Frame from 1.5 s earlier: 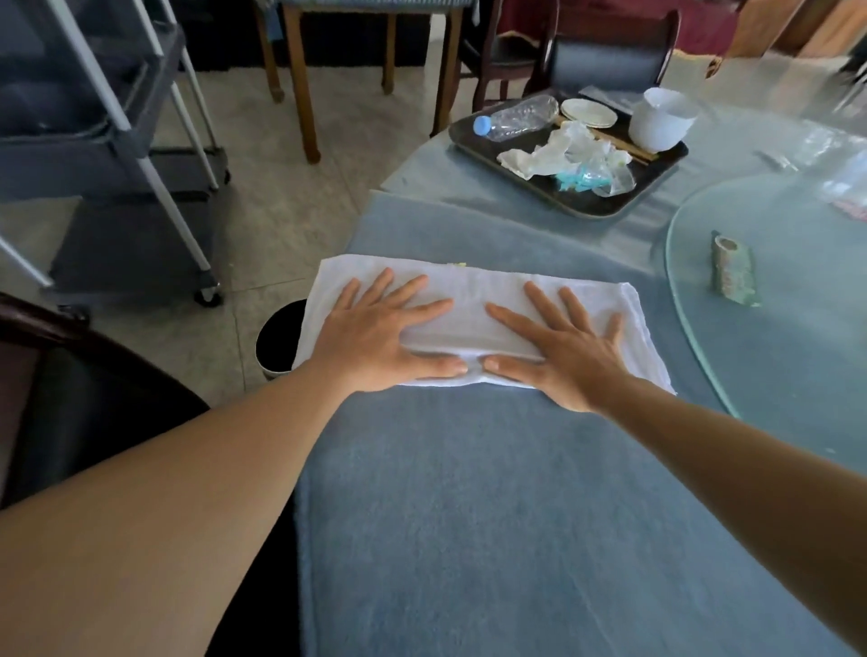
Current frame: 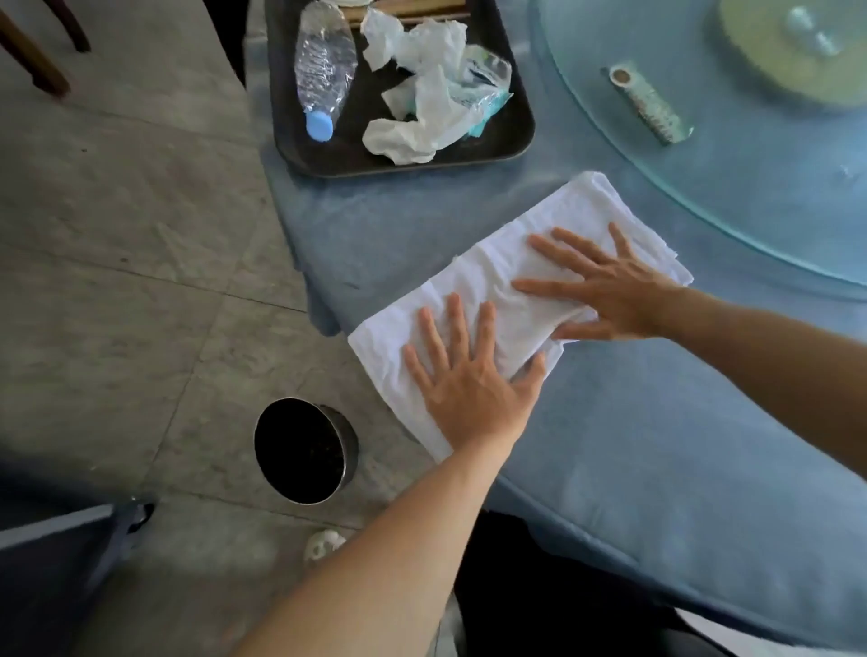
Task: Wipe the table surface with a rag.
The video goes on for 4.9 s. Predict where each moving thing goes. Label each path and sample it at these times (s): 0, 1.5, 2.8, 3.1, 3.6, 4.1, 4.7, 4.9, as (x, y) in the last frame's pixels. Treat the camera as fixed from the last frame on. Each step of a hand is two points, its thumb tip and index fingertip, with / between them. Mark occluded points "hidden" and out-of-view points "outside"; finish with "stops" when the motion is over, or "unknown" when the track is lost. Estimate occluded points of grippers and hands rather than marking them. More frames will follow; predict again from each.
white rag: (508, 301) (536, 291) (569, 272) (630, 233) (620, 235) (750, 179) (665, 292) (683, 276)
left hand: (543, 348)/(484, 303) (499, 295)/(500, 293) (620, 178)/(615, 180) (589, 119)/(583, 118) (561, 168)/(612, 113) outside/(752, 8) (603, 242)/(638, 187) (607, 223)/(636, 213)
right hand: (549, 333)/(519, 276) (572, 341)/(600, 342) (627, 297)/(655, 296) (709, 245)/(752, 219) (672, 287)/(730, 242) outside (762, 318)/(847, 241) (784, 315)/(840, 253)

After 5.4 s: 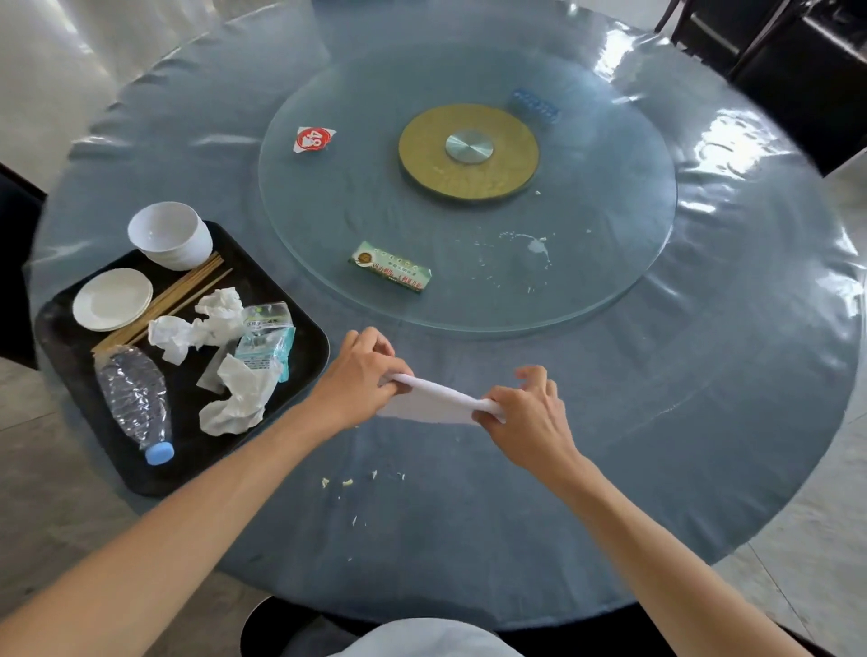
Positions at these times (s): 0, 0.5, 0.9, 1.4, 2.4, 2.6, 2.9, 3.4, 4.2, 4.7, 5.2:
white rag: (433, 402) (440, 255) (459, 152) (453, 205) (471, 198) (435, 303) (453, 215) (455, 265) (522, 183) (417, 310) (451, 219)
left hand: (406, 384)/(412, 379) (414, 229)/(433, 224) (402, 228)/(398, 206) (385, 235)/(388, 215) (377, 227)/(376, 207) (372, 225)/(373, 207) (386, 235)/(381, 215) (392, 239)/(388, 219) (370, 222)/(367, 202) (362, 212)/(360, 196) (365, 224)/(364, 205)
right hand: (479, 416)/(483, 405) (467, 279)/(438, 227) (483, 171)/(463, 142) (444, 216)/(431, 205) (460, 199)/(451, 188) (439, 314)/(416, 304) (450, 215)/(441, 215) (456, 276)/(431, 262) (506, 172)/(499, 167) (422, 305)/(393, 313) (444, 223)/(430, 215)

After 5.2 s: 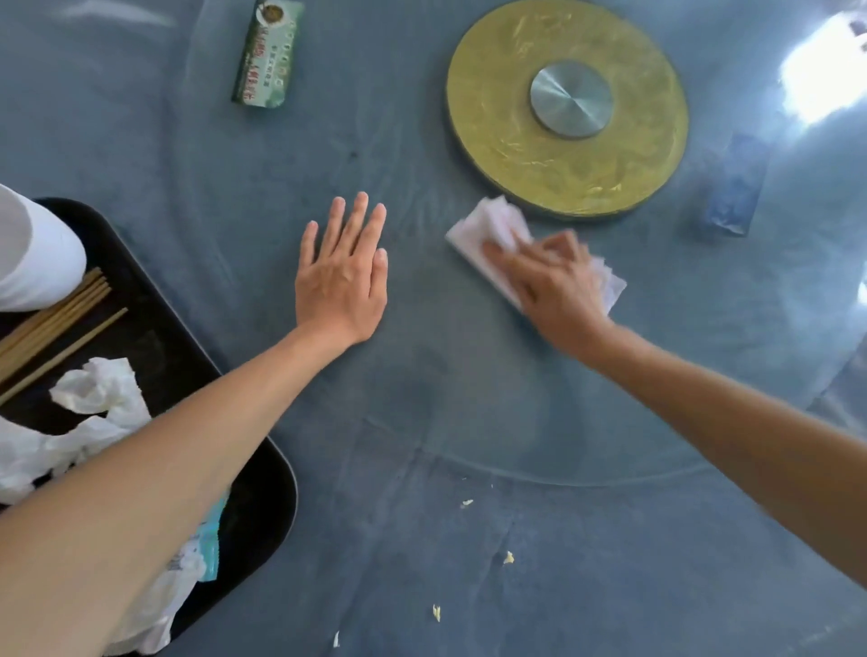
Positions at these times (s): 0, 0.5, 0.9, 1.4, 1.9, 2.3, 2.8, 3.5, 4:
white rag: (528, 261) (626, 205) (518, 320) (588, 196) (536, 297) (499, 315) (619, 192) (609, 220) (560, 220)
glass turntable with yellow center: (565, 119) (573, 121) (569, 133) (576, 129) (570, 143) (570, 138) (571, 131) stops
left hand: (373, 251)/(374, 208) (433, 313)/(425, 263) (391, 281)/(400, 235) (428, 315)/(432, 267) (369, 253)/(382, 215) (405, 267)/(413, 222) (431, 288)/(427, 240) (436, 291)/(431, 243) (404, 252)/(399, 207)
right hand: (515, 268)/(491, 245) (630, 185)/(602, 160) (510, 325)/(484, 311) (593, 174)/(567, 151) (537, 294)/(502, 272) (499, 327)/(463, 301) (619, 169)/(605, 144) (603, 211)/(582, 181) (562, 233)/(529, 206)

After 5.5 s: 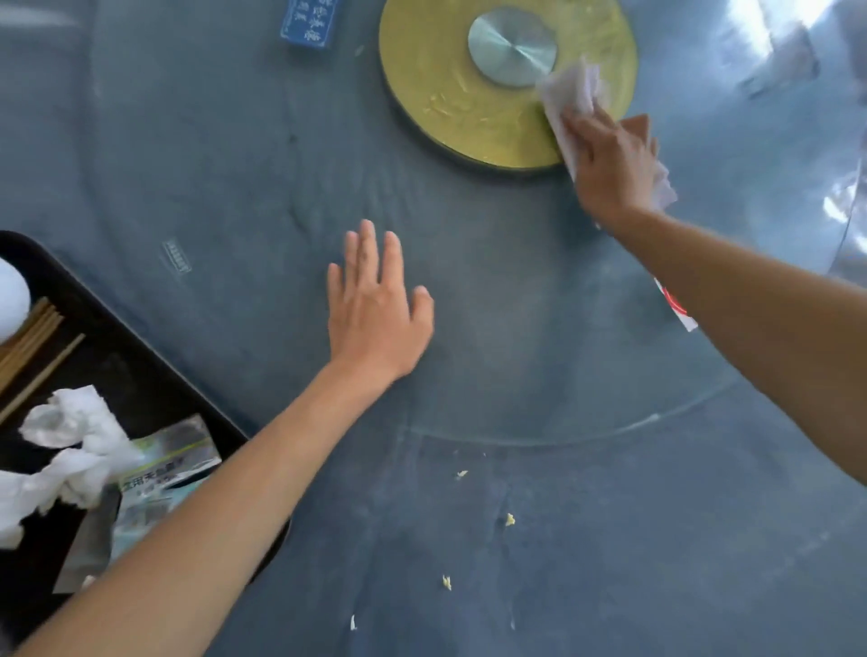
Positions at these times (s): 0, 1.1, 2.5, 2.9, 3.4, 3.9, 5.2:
white rag: (599, 142) (506, 372) (463, 510) (441, 548) (394, 640) (386, 565) outside
glass turntable with yellow center: (507, 75) (511, 85) (516, 96) stops
left hand: (411, 285)/(378, 231) (394, 299)/(353, 249) (369, 523)/(388, 466) (360, 613)/(382, 564) outside (300, 653)/(333, 618) outside
right hand: (576, 130)/(563, 102) (522, 403)/(471, 387) (431, 532)/(407, 491) (414, 585)/(361, 582) outside/(394, 641) (423, 599)/(403, 581) outside

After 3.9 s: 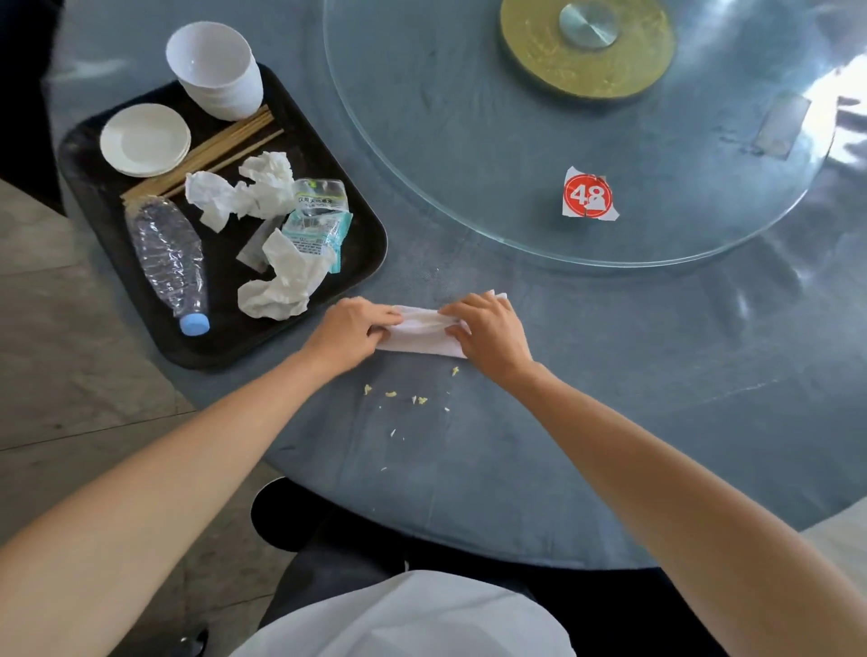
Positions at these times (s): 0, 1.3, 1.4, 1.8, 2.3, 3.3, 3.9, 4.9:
white rag: (431, 329) (447, 395) (456, 376) (459, 374) (477, 378) stops
round black trash bin: (282, 513) (282, 513) (282, 513) (282, 513) (282, 513) (282, 513) (287, 542) outside
left hand: (373, 334)/(399, 320) (386, 379)/(418, 372) (400, 359)/(428, 353) (410, 393)/(426, 338) (220, 502)/(195, 432) (295, 545)/(273, 555) (296, 576)/(273, 559) outside
right hand: (457, 334)/(447, 319) (477, 399)/(469, 389) (487, 384)/(482, 372) (470, 401)/(486, 351) (269, 516)/(262, 443) (322, 515)/(352, 487) (343, 540)/(340, 504) outside/(295, 601)

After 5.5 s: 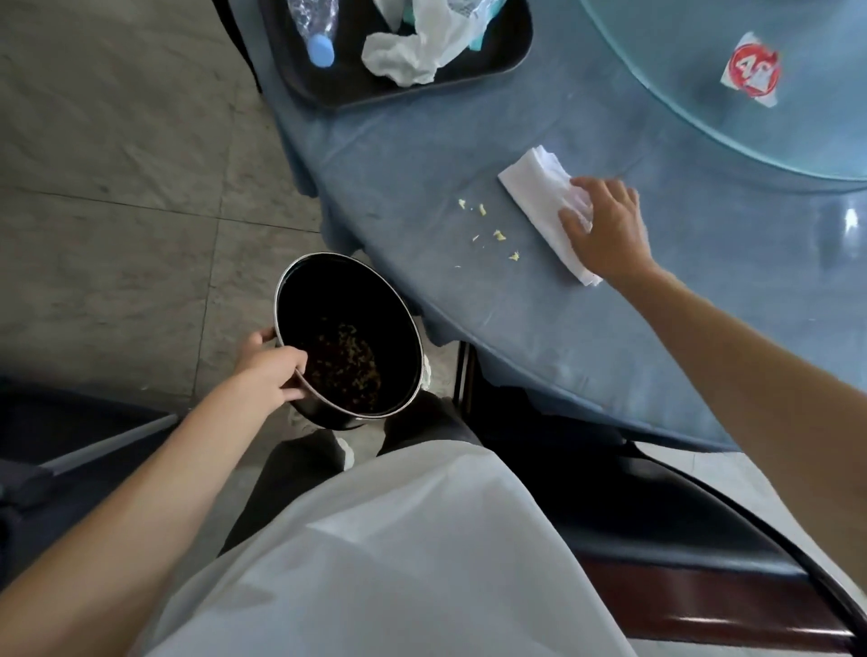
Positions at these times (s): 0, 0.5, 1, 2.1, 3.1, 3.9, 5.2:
white rag: (558, 214) (556, 215) (472, 249) (410, 294) (423, 250) (391, 316) (410, 260)
round black trash bin: (351, 340) (366, 317) (372, 314) (373, 314) (376, 317) (374, 345) (350, 287)
left hand: (298, 377)/(283, 335) (327, 354)/(304, 316) (330, 353)/(310, 311) (339, 346)/(315, 305) (338, 356)/(314, 315) (337, 377)/(318, 339) (314, 326)/(291, 291)
right hand: (567, 213)/(576, 188) (557, 199)/(553, 171) (469, 253)/(456, 215) (410, 308)/(374, 285) (436, 260)/(402, 220) (389, 333)/(365, 299) (417, 259)/(376, 240)

